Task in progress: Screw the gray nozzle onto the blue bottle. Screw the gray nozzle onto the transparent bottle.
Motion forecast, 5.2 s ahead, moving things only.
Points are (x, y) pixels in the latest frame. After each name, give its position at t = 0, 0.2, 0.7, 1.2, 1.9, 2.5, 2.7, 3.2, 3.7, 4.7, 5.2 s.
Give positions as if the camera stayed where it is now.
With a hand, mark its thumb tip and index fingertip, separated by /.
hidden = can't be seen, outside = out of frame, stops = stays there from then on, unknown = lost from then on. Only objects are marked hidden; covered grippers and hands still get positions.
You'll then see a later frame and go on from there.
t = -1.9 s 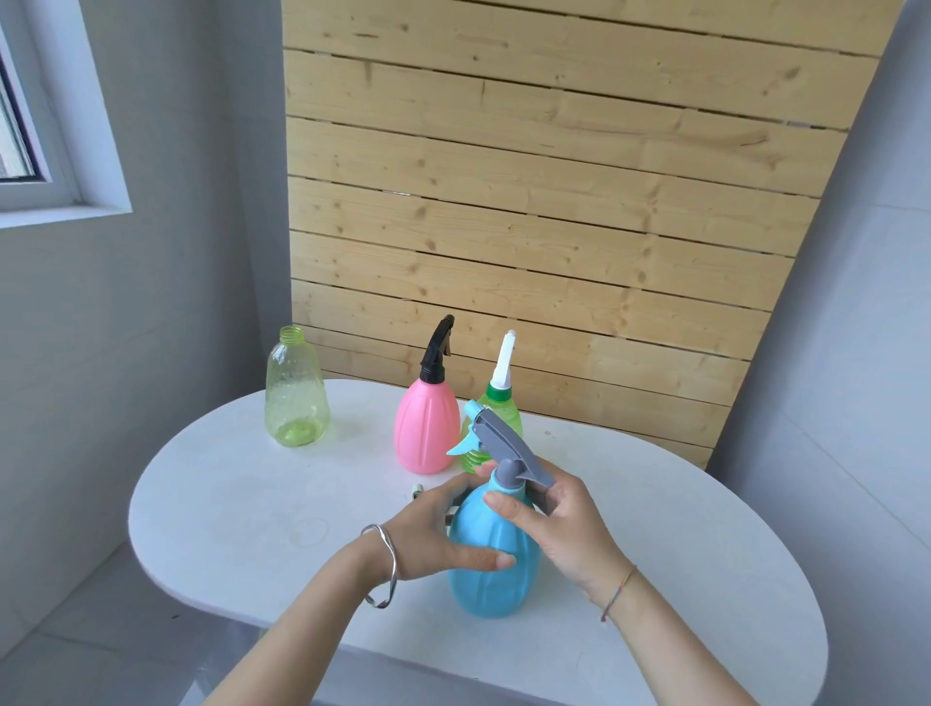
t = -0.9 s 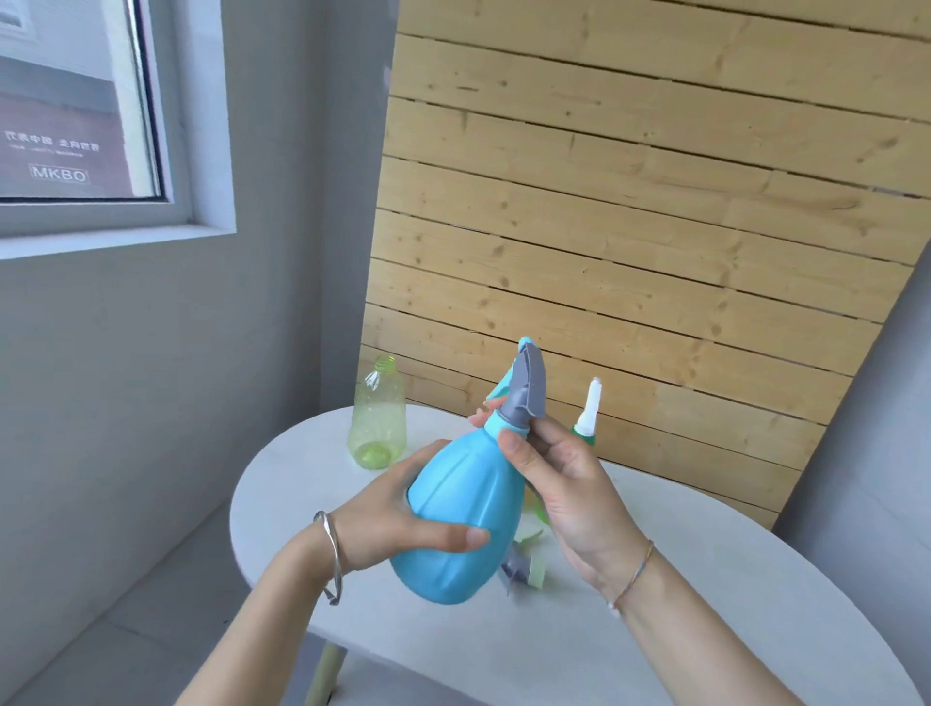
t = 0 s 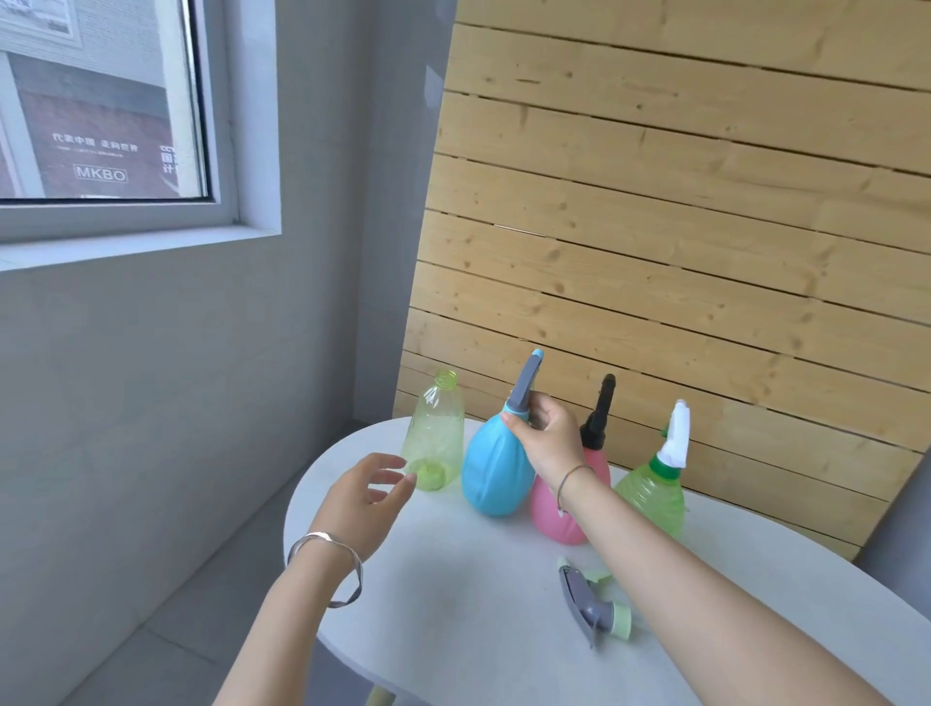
transparent pale green bottle: (435, 432) (435, 432) (435, 432) (435, 432) (481, 492) (530, 533) (543, 534) (585, 565) (589, 578) (637, 607) (645, 606)
gray spray nozzle with pale green trigger: (591, 606) (591, 606) (591, 606) (591, 606) (591, 606) (582, 598) (588, 584) (833, 331) (850, 264) (675, 487) (682, 488)
left hand: (411, 469)/(407, 460) (410, 466)/(407, 457) (414, 463)/(410, 454) (399, 456)/(397, 446) (546, 510)/(505, 438) (613, 552)/(562, 478) (622, 553)/(579, 480) (663, 589)/(623, 509) (663, 599)/(622, 516) (716, 628)/(676, 540) (707, 592)/(655, 525)
right hand: (502, 413)/(505, 396) (504, 417)/(507, 399) (503, 420)/(510, 397) (423, 381)/(432, 343) (514, 424)/(518, 414) (610, 635)/(598, 597) (619, 618)/(602, 582) (856, 382)/(826, 353) (857, 321)/(844, 289) (696, 545)/(678, 504) (700, 546)/(679, 510)

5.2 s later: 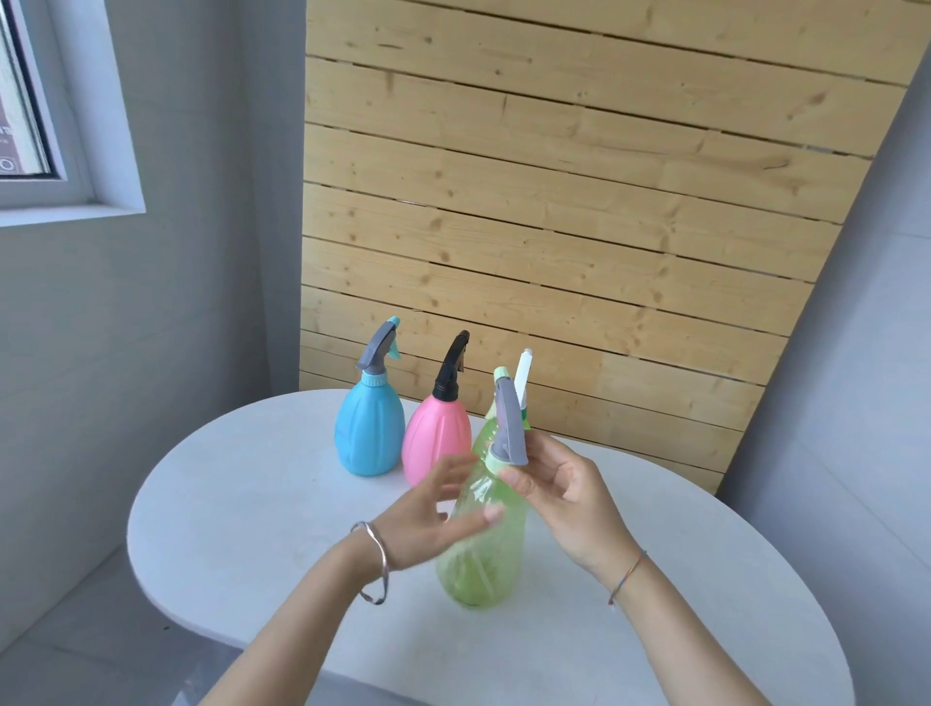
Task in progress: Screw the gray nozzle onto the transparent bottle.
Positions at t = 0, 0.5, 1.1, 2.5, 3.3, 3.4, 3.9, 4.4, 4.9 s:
left hand: (507, 510)/(487, 461) (503, 405)/(513, 401) (499, 419)/(492, 421) (500, 421)/(495, 415) (498, 424)/(501, 417) (497, 426)/(499, 417) (493, 428)/(496, 419) stops
right hand: (500, 470)/(491, 442) (489, 468)/(485, 427) (479, 467)/(493, 433) (481, 464)/(483, 430) (486, 466)/(474, 442) (483, 470)/(484, 440) (493, 467)/(477, 440) (481, 471)/(484, 435) (490, 473)/(485, 447)

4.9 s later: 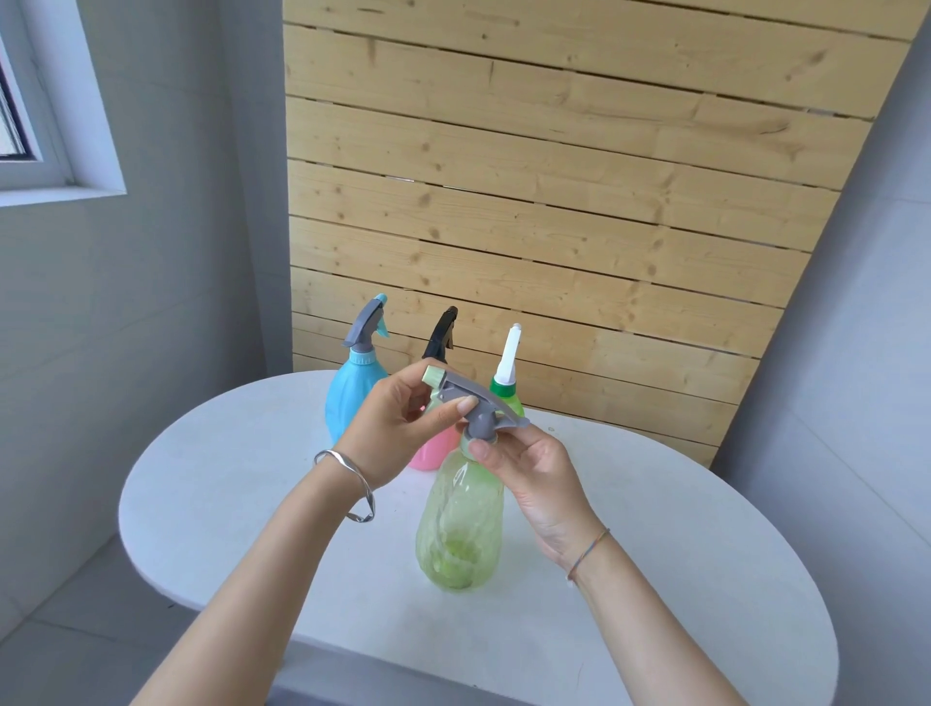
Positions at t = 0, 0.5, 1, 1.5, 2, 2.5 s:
transparent pale green bottle: (461, 520) (464, 520) (353, 506) (238, 417) (270, 369) (280, 383)
gray spray nozzle with pale green trigger: (477, 405) (473, 404) (430, 344) (282, 275) (292, 277) (291, 291)
left hand: (473, 399)/(474, 392) (490, 544)/(469, 461) (373, 492)/(395, 484) (223, 383)/(251, 377) (166, 419)/(162, 406) (185, 418)/(181, 406)
right hand: (475, 446)/(470, 420) (473, 452)/(467, 427) (404, 388)/(386, 377) (245, 313)/(256, 300) (263, 305)/(278, 296) (268, 320)/(280, 312)

